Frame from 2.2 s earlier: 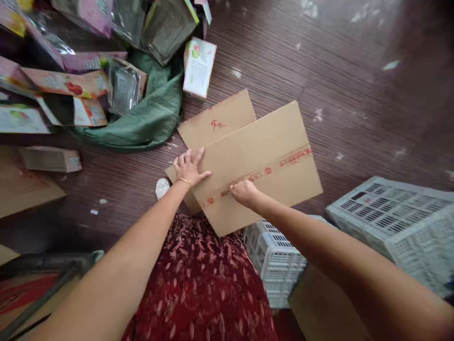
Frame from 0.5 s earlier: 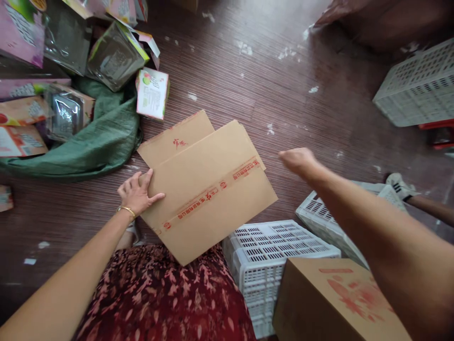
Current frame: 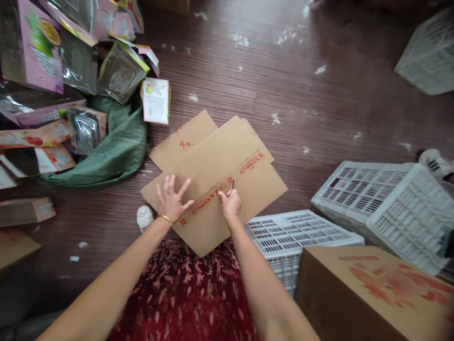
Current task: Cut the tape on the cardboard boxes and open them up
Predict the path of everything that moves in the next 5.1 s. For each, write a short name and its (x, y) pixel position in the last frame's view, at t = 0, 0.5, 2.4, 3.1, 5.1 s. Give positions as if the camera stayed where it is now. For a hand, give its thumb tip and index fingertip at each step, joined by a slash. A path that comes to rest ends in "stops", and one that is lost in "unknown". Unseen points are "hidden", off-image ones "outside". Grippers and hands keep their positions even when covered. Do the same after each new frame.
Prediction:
brown cardboard box with red-printed tape: (214, 187) (218, 181) (221, 183) (220, 185) (215, 172)
small utility knife: (231, 188) (231, 185) hidden (234, 193) (217, 173)
left hand: (192, 197)/(187, 179) (213, 195)/(215, 174) (212, 201)/(211, 198) (212, 200)/(206, 198) (148, 140)/(143, 137)

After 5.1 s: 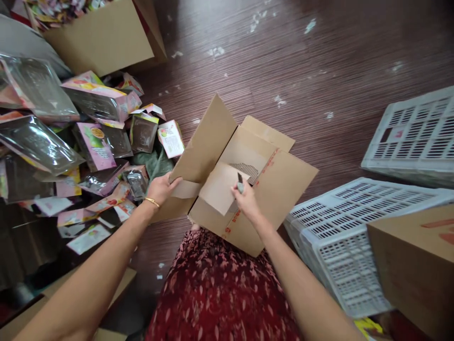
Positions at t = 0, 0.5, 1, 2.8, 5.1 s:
brown cardboard box with red-printed tape: (238, 182) (231, 181) (230, 183) (243, 186) (251, 182)
small utility knife: (240, 184) (203, 184) (197, 185) (239, 200) hidden
left hand: (179, 178)/(174, 176) (176, 177)/(182, 176) (178, 179)/(182, 182) (224, 209)/(224, 197) (266, 153)/(272, 143)
right hand: (232, 189)/(233, 189) (201, 185)/(197, 183) (192, 182)/(190, 183) (246, 202)/(244, 201) (237, 212)/(234, 215)

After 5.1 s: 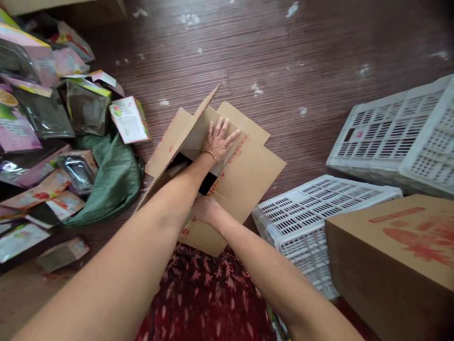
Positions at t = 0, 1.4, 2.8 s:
brown cardboard box with red-printed tape: (216, 175) (217, 181) (218, 190)
left hand: (233, 143)/(241, 131) (249, 144)/(242, 134) (256, 178)/(256, 179)

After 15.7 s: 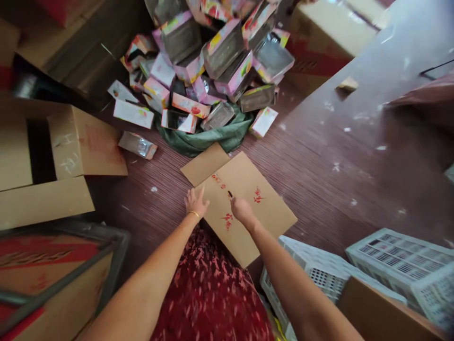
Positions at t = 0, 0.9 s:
small utility knife: (231, 196) (221, 182)
right hand: (231, 200)/(232, 204) (226, 186)/(225, 187)

